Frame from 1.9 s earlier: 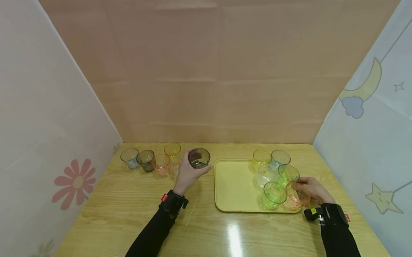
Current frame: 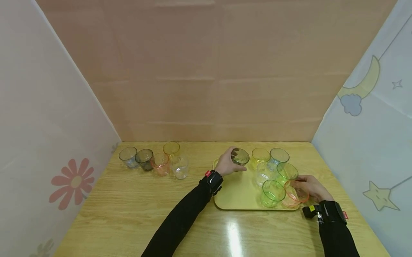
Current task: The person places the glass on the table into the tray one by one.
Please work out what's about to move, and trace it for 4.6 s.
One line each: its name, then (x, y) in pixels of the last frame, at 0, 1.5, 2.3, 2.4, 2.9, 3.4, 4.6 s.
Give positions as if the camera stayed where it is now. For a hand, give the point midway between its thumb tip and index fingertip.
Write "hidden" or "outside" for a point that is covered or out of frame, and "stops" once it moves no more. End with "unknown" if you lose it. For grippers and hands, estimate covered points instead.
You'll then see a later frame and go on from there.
left hand: (247, 160) (246, 158) (236, 158) (234, 159) (220, 160) (201, 159) (137, 156)

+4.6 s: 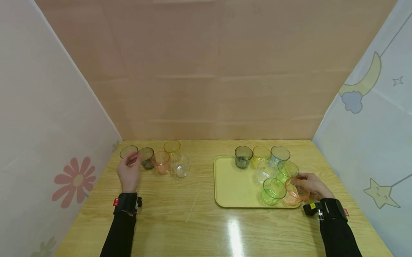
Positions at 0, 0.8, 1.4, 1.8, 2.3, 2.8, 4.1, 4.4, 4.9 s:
blue glass: (129, 153) (129, 153) (130, 155) (130, 154) (128, 154) (124, 154) (151, 146) (164, 146) (183, 149)
left hand: (138, 155) (122, 160) (126, 156) (128, 155) (129, 153) (124, 153) (155, 143) (169, 144) (187, 148)

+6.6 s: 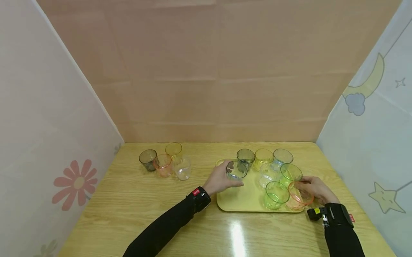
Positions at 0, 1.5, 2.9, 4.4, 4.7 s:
blue glass: (236, 171) (249, 175) stops
left hand: (242, 174) (253, 177) (229, 174) (188, 175) (182, 174)

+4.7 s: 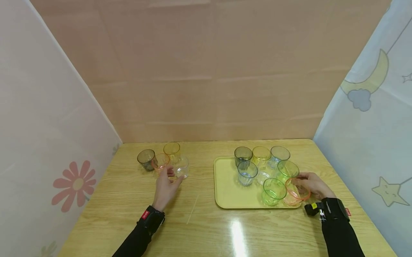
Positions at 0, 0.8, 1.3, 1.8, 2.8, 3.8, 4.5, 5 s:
clear glass: (181, 168) (183, 166) (188, 166) (192, 165) (216, 172) (235, 182) (245, 188) (249, 191)
left hand: (180, 173) (185, 167) (190, 164) (195, 165) (223, 175) (244, 188) (251, 194) (255, 196)

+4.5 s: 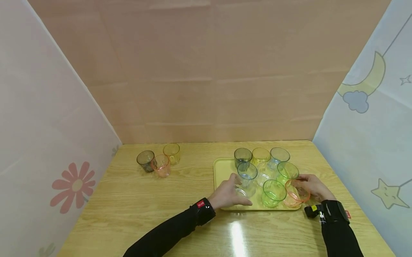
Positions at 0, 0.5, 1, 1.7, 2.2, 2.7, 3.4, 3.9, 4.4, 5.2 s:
left hand: (251, 196) (255, 198) (254, 197) (240, 189) (217, 175) (196, 167) (170, 162) (159, 164) (162, 165) (166, 163)

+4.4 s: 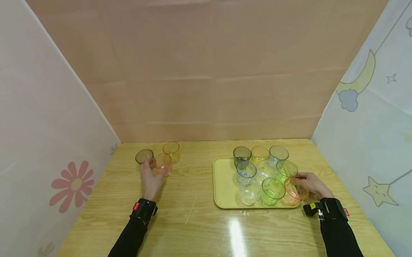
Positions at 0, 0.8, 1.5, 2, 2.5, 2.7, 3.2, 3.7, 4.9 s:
orange-pink glass: (163, 165) (164, 164) (170, 162) (181, 160) (202, 158) (206, 157) (214, 155) (221, 155) (224, 157)
left hand: (161, 164) (165, 162) (173, 161) (187, 160) (208, 157) (213, 155) (222, 153) (229, 154) (231, 156)

